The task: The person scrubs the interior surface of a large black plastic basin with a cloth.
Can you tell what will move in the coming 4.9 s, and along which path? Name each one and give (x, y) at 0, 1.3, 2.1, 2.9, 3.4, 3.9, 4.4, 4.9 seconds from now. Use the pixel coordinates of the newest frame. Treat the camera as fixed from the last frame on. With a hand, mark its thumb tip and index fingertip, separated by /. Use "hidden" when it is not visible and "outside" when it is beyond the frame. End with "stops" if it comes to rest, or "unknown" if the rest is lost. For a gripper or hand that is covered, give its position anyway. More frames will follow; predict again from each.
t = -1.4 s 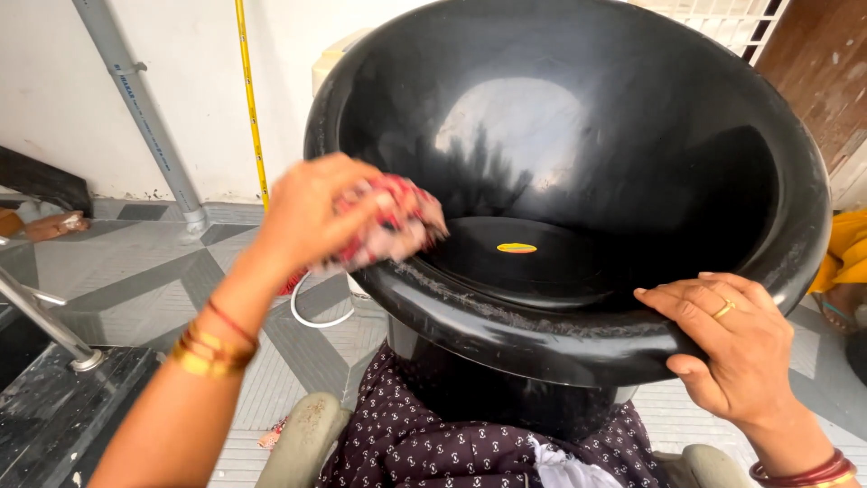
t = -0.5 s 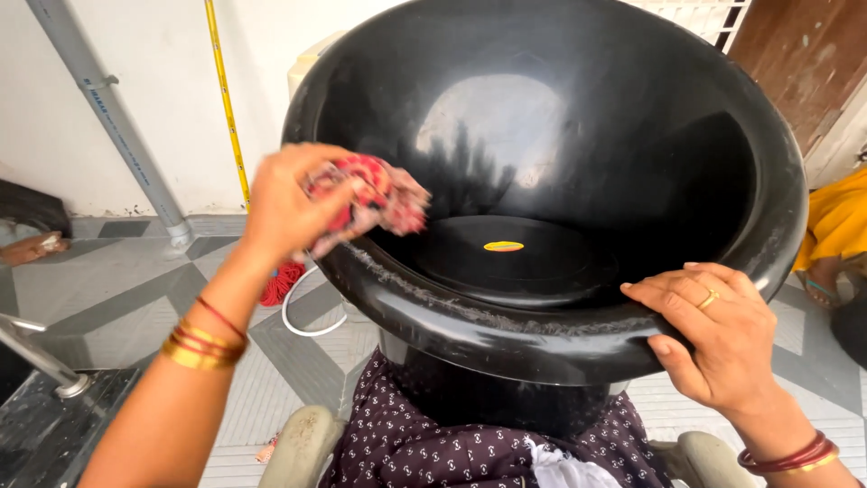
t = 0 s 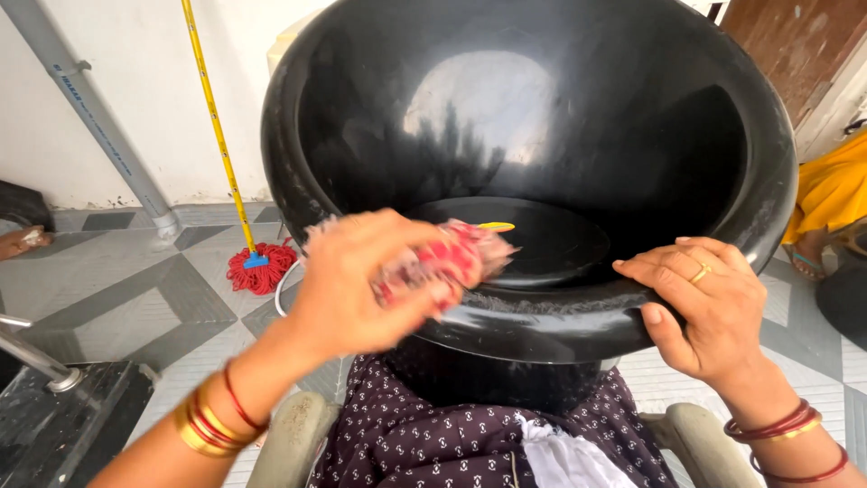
red and pink patterned cloth: (436, 263) (537, 337) (788, 318) (784, 122) (690, 244) (444, 243) (518, 226) (469, 230)
large black plastic basin: (523, 187) (510, 184) (477, 180) (480, 169) (474, 178) (456, 185) (477, 190) (474, 190)
left hand: (431, 278)/(424, 235) (534, 398)/(559, 354) (617, 456)/(641, 301) (490, 320)/(458, 287) (488, 319)/(457, 291) (494, 325)/(458, 297) (502, 324)/(465, 299) (510, 319)/(465, 298)
right hand: (641, 295)/(624, 264) (630, 301)/(615, 266) (748, 315)/(825, 220) (796, 140)/(790, 102) (699, 265)/(688, 201) (446, 263)/(405, 228) (491, 236)/(497, 218) (449, 242)/(451, 222)

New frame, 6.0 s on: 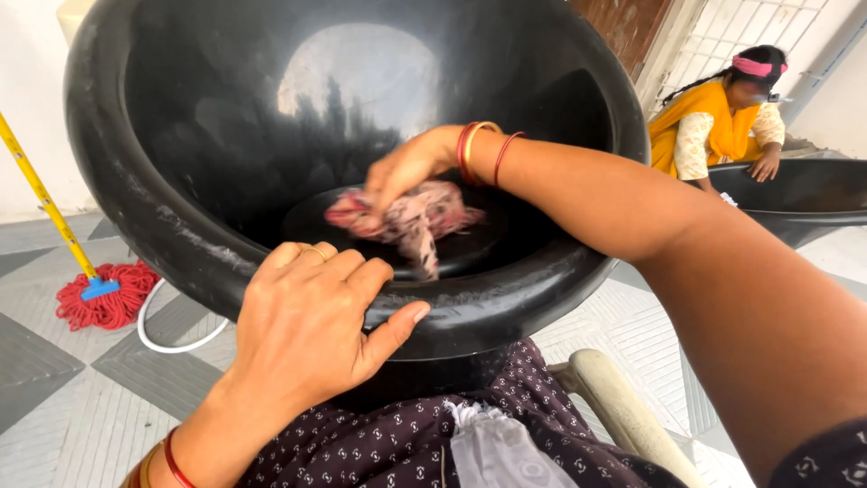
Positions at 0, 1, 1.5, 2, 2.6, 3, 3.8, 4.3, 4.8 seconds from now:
red and pink patterned cloth: (406, 217) (372, 213) (444, 193) (322, 226) (442, 203) (387, 210) (474, 209) (380, 215) (447, 217)
large black plastic basin: (360, 174) (384, 179) (365, 174) (401, 173) (362, 170) (386, 165) (387, 159) (376, 159) (373, 157)
left hand: (424, 307)/(377, 287) (433, 305)/(380, 290) (427, 302)/(376, 287) (420, 316)/(389, 280) (426, 306)/(380, 288) (439, 308)/(383, 294) (444, 314)/(393, 293) (433, 307)/(389, 282) (436, 302)/(389, 283)
right hand: (380, 226)/(394, 227) (366, 217)/(351, 211) (433, 204)/(418, 183) (342, 236)/(314, 216) (412, 218)/(410, 208) (369, 219)/(349, 210) (401, 209)/(406, 200) (350, 221)/(341, 207) (414, 213)/(421, 204)

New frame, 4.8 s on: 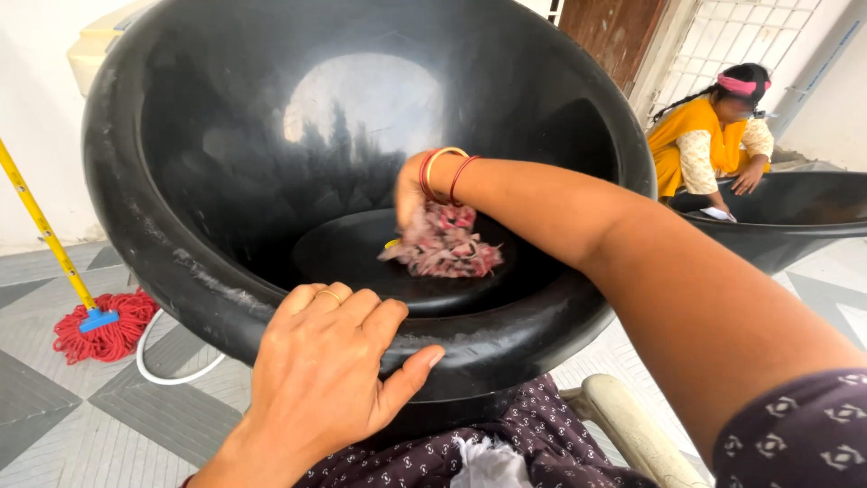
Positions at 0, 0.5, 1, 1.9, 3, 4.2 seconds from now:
red and pink patterned cloth: (442, 245) (420, 239) (360, 252) (363, 250) (354, 251) (413, 211)
left hand: (437, 349)/(389, 328) (431, 346)/(386, 324) (424, 344)/(388, 312) (419, 348)/(380, 323) (416, 350)/(379, 323) (438, 351)/(389, 329)
right hand: (409, 241)/(416, 232) (406, 219)/(402, 221) (356, 249)/(365, 247) (351, 240)/(354, 231) (360, 236)/(347, 231) (414, 214)/(403, 207)

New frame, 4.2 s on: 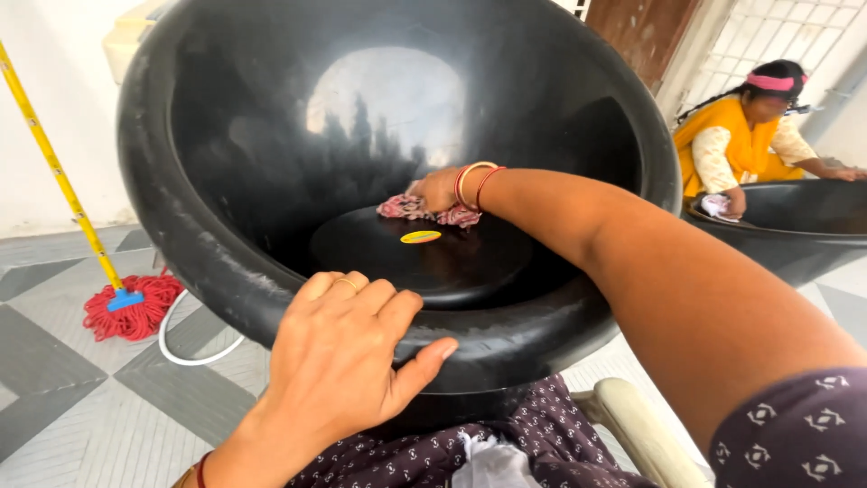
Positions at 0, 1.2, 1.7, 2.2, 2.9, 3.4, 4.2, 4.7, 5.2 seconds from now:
red and pink patterned cloth: (428, 207) (357, 255) (505, 219) (355, 248) (443, 214) (367, 250) (491, 221) (372, 240) (495, 219)
left hand: (450, 342)/(402, 319) (452, 341)/(408, 311) (455, 337)/(407, 315) (443, 340)/(403, 313) (451, 343)/(410, 304) (451, 342)/(414, 299) (454, 338)/(413, 302) (453, 344)/(420, 300) (459, 350)/(419, 308)
right hand: (429, 210)/(418, 203) (343, 259)/(321, 249) (429, 224)/(420, 214) (350, 250)/(326, 238) (433, 216)/(431, 207) (338, 267)/(305, 250) (477, 209)/(477, 204) (375, 237)/(352, 229) (481, 203)/(476, 205)

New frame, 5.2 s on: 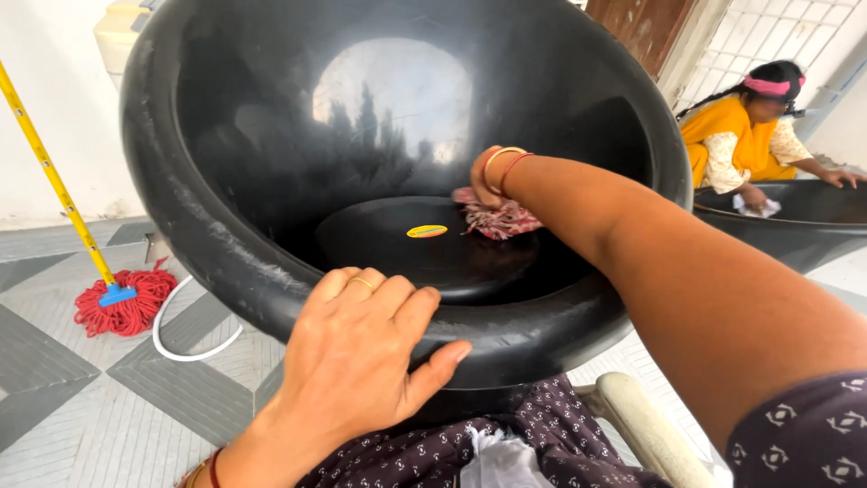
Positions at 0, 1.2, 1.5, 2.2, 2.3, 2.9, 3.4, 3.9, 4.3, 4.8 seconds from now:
red and pink patterned cloth: (496, 216) (303, 250) (392, 209) (334, 243) (327, 248) (318, 240) (414, 212) (366, 245) (371, 226) (294, 128)
large black plastic basin: (404, 192) (411, 187) (410, 187) (413, 186) (412, 187) (414, 186) (408, 184) (413, 185) (408, 187) (436, 199)
left hand: (464, 344)/(424, 302) (456, 350)/(427, 299) (454, 354)/(425, 298) (447, 352)/(419, 294) (447, 351)/(420, 295) (440, 352)/(414, 295) (441, 358)/(416, 297) (439, 358)/(414, 299) (439, 354)/(413, 299) (279, 255)/(281, 254)
right hand: (482, 199)/(477, 201) (318, 243)/(289, 244) (404, 209)/(401, 204) (355, 242)/(335, 234) (345, 250)/(322, 238) (321, 256)/(298, 228) (429, 216)/(426, 208) (364, 252)/(361, 234) (381, 229)/(371, 218) (298, 161)/(291, 153)

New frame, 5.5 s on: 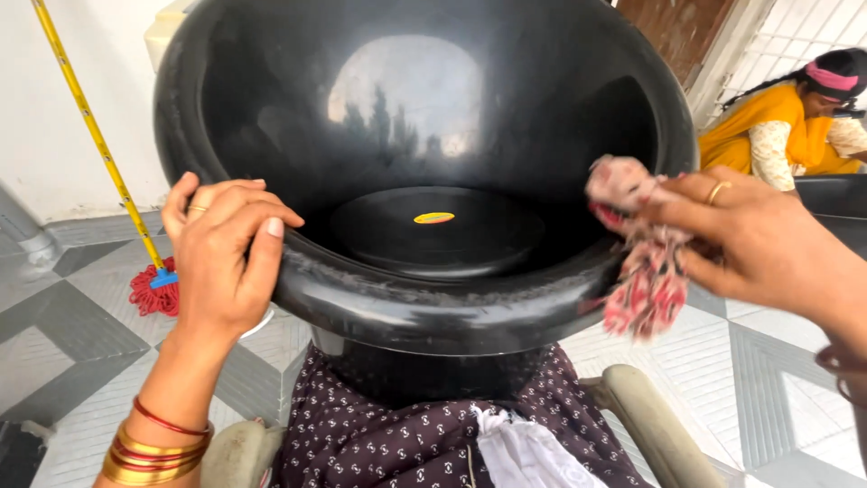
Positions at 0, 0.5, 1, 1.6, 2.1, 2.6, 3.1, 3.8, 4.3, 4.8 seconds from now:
red and pink patterned cloth: (639, 241) (410, 334) (604, 236) (285, 291) (235, 193) (213, 109) (316, 234) (345, 255) (266, 197) (327, 278)
large black plastic basin: (425, 176) (416, 163) (428, 168) (465, 160) (492, 167) (496, 172) (498, 173) (488, 177) (495, 176) (481, 177)
left hand: (275, 219)/(293, 229) (275, 223)/(294, 230) (300, 229)/(305, 213) (288, 294)/(230, 226) (244, 158)/(246, 155) (209, 67)/(198, 64) (339, 243)/(339, 225) (405, 256)/(393, 259) (257, 194)/(264, 187) (416, 297)/(416, 284)
right hand: (663, 271)/(630, 226) (437, 410)/(410, 376) (608, 263)/(608, 221) (559, 337)/(539, 288) (601, 283)/(585, 249) (606, 283)/(586, 247) (603, 282)/(584, 252) (605, 278)/(584, 247) (596, 282)/(577, 249) (604, 279)/(582, 248)

